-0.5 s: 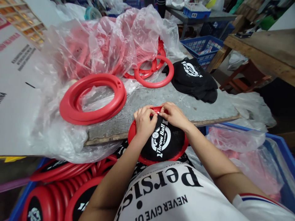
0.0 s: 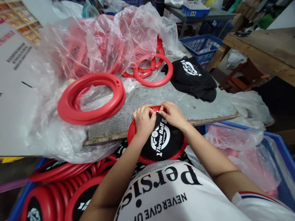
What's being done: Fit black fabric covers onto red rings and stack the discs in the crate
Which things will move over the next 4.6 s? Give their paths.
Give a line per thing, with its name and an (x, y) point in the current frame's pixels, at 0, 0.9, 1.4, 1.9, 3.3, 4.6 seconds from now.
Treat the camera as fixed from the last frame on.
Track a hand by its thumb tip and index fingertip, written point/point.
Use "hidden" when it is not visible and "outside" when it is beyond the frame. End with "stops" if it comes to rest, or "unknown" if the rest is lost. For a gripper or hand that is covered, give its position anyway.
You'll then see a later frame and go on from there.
left hand: (153, 112)/(154, 115) (153, 112)/(154, 114) (150, 120)/(153, 114) (149, 116)/(151, 116) (133, 123)/(136, 119) (149, 117)/(150, 118)
right hand: (160, 112)/(161, 112) (161, 112)/(163, 113) (161, 112)/(157, 110) (154, 113)/(155, 115) (159, 113)/(158, 111) (164, 112)/(159, 110)

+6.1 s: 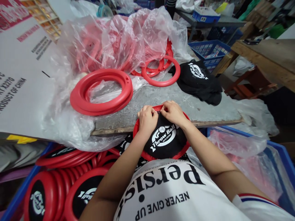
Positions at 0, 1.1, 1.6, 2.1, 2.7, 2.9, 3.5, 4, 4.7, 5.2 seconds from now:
red ring with black Throw Ball fabric cover: (162, 134) (164, 133) (164, 133) (168, 131) (168, 132) (166, 129) (162, 133) stops
left hand: (154, 113)/(155, 115) (150, 114)/(152, 115) (150, 114)/(152, 115) (152, 123)/(152, 123) (157, 123)/(157, 121) (155, 118)/(156, 117) (156, 115)/(156, 115) (155, 112)/(156, 113) (156, 113)/(156, 114) (152, 114)/(153, 115)
right hand: (163, 110)/(164, 112) (157, 112)/(158, 114) (157, 112)/(158, 114) (165, 109)/(165, 110) (166, 111)/(166, 110) (166, 109)/(167, 108) (163, 112)/(162, 111) (162, 111)/(163, 112) (163, 110)/(163, 112) (162, 110)/(160, 110)

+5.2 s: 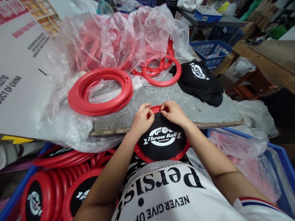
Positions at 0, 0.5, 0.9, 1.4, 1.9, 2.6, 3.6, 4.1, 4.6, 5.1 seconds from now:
left hand: (152, 115)/(153, 116) (150, 113)/(152, 115) (150, 113)/(151, 115) (150, 113)/(151, 114) (150, 113)/(151, 115) (150, 113)/(152, 115) (150, 113)/(152, 114) (146, 122)/(148, 119) (147, 117)/(148, 118) (147, 117)/(148, 118)
right hand: (163, 111)/(161, 111) (156, 113)/(156, 115) (156, 112)/(156, 115) (156, 112)/(156, 115) (156, 112)/(156, 114) (157, 112)/(157, 115) (157, 112)/(158, 115) (157, 114)/(153, 113) (153, 113)/(153, 115) (152, 113)/(153, 115)

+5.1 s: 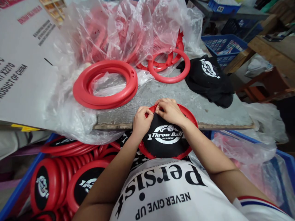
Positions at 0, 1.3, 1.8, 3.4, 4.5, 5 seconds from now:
red ring with black Throw Ball fabric cover: (167, 133) (166, 138) (169, 125) (165, 118) (165, 143) (172, 162)
thin red plastic ring: (169, 66) (169, 66) (169, 63) (163, 117) (165, 148) (184, 198)
left hand: (151, 114)/(152, 115) (153, 117)/(153, 108) (152, 105)/(149, 101) (130, 91)/(148, 98) (145, 148)/(138, 131) unknown
right hand: (157, 110)/(158, 112) (162, 106)/(158, 106) (167, 83)/(165, 77) (169, 143)/(164, 130) (188, 121)/(195, 104) unknown

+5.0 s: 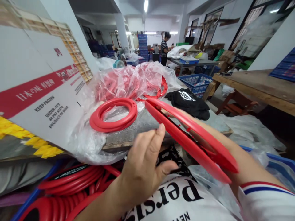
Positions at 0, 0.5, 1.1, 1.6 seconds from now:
red ring with black Throw Ball fabric cover: (165, 155) (172, 167) (152, 161) (150, 162)
thin red plastic ring: (160, 144) (173, 162) (148, 143) (145, 138)
left hand: (177, 172)/(162, 128) (155, 170)/(154, 151) (143, 156)/(147, 150) (139, 149)/(144, 149)

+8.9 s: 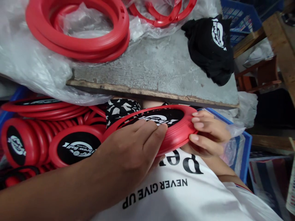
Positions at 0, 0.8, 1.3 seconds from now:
red ring with black Throw Ball fabric cover: (152, 130) (127, 129) (130, 118)
thin red plastic ring: (151, 126) (125, 117) (127, 107)
left hand: (160, 148)/(173, 133) (133, 123)/(139, 108) (134, 105)/(127, 92)
right hand: (180, 134)/(182, 128) (130, 98)/(148, 99) (130, 74)/(146, 85)

